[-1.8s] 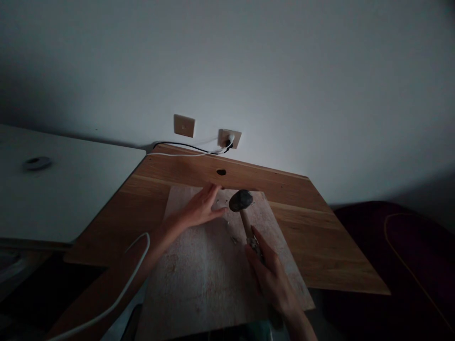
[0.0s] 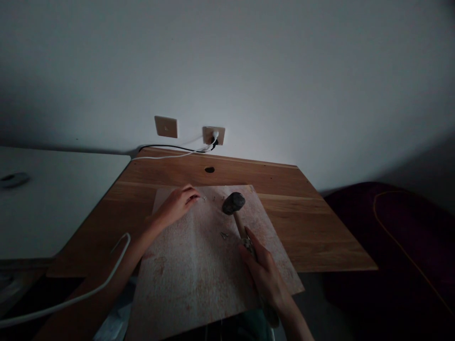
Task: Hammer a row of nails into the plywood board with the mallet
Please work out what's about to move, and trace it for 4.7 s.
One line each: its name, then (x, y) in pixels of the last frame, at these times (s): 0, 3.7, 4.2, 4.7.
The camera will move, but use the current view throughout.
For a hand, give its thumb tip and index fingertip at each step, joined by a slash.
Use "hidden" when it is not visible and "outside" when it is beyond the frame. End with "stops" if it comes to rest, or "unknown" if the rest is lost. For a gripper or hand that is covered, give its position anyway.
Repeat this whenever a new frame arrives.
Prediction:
black-headed mallet with wooden handle: (242, 233) (225, 225) (213, 221) (240, 230)
left hand: (197, 198)/(200, 199) (195, 199)/(196, 201) (200, 206)/(199, 188) (201, 204)/(200, 186)
right hand: (241, 245)/(241, 228) (223, 238)/(224, 220) (209, 231)/(210, 214) (242, 249)/(244, 231)

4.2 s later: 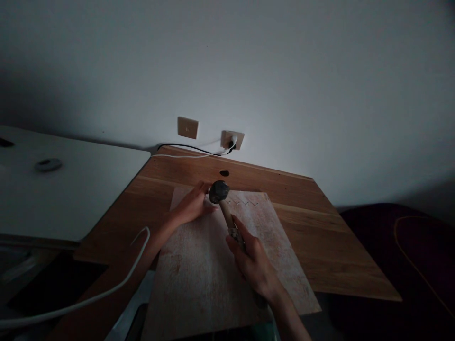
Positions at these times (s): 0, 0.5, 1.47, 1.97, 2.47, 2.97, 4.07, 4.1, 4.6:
black-headed mallet with wooden handle: (230, 224) (257, 236) (268, 247) (266, 247) (264, 244) (262, 241) (222, 220) stops
left hand: (215, 207)/(216, 189) (217, 205)/(217, 187) (235, 236)/(239, 240) (205, 199)/(208, 198) (207, 201)/(208, 199) (207, 201)/(206, 200) (207, 203)/(205, 194) (207, 203)/(205, 195) (208, 206)/(208, 191)
right hand: (228, 234)/(227, 216) (260, 256)/(259, 238) (267, 261)/(265, 245) (266, 261)/(264, 245) unknown

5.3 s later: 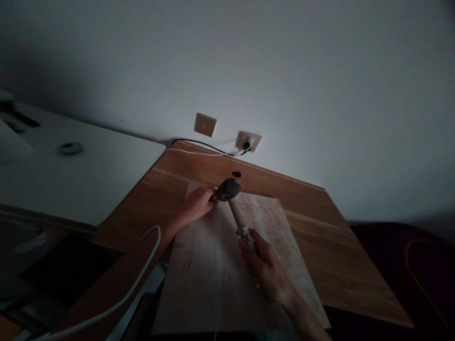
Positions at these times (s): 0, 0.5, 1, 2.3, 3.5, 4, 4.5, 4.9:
black-headed mallet with wooden handle: (240, 222) (243, 224) (287, 258) (287, 261) (285, 260) (239, 223) (231, 225) (241, 226)
left hand: (216, 200)/(217, 202) (219, 206)/(221, 175) (246, 249)/(249, 257) (211, 199)/(213, 201) (210, 198)/(208, 200) (211, 203)/(210, 188) (211, 202)/(210, 194) (209, 199)/(209, 204)
right hand: (238, 240)/(237, 240) (242, 241)/(240, 243) (288, 279)/(279, 270) (288, 279)/(279, 269) (285, 281)/(278, 273) (239, 243)/(233, 238) (228, 239)/(224, 240) (238, 241)/(236, 246)

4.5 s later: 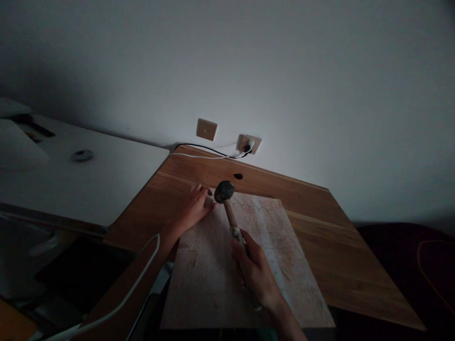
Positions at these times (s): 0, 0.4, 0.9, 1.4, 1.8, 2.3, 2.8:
black-headed mallet with wooden handle: (233, 224) (243, 225) (228, 224) (246, 236) (226, 224) (248, 236) (269, 263)
left hand: (213, 203)/(212, 195) (212, 200)/(212, 205) (211, 204)/(213, 191) (213, 200)/(212, 204) (212, 203)/(213, 188) (212, 199)/(212, 202) (215, 200)/(214, 197)
right hand: (230, 238)/(227, 239) (240, 239)/(238, 245) (226, 237)/(221, 236) (244, 253)/(239, 251) (224, 239)/(219, 233) (245, 255)/(240, 248) (262, 273)/(242, 266)

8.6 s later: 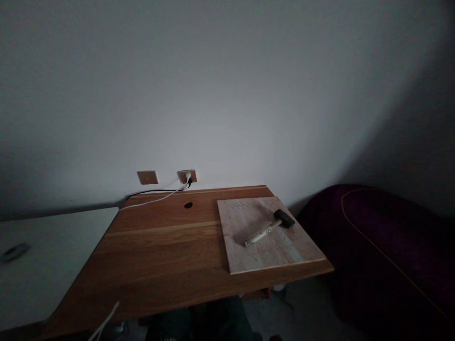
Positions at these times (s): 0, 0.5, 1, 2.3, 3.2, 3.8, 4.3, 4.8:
plywood board: (263, 232) (263, 232) (261, 232) (231, 246) (209, 253) (208, 256) stops

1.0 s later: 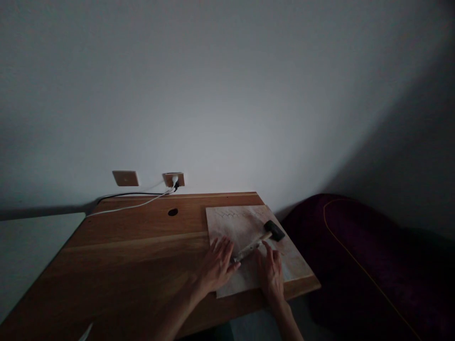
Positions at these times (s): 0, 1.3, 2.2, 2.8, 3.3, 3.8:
plywood board: (251, 246) (218, 261) (193, 270) (192, 273) stops
left hand: (239, 266)/(236, 245) (201, 293)/(204, 254) (157, 240)/(153, 227) (165, 231)/(158, 220) (168, 234)/(158, 219) (168, 236)/(166, 222)
right hand: (257, 254)/(261, 242) (262, 268)/(266, 256) (232, 227)/(230, 215) (216, 228)/(216, 214) (213, 229)/(211, 218) (213, 229)/(209, 219)

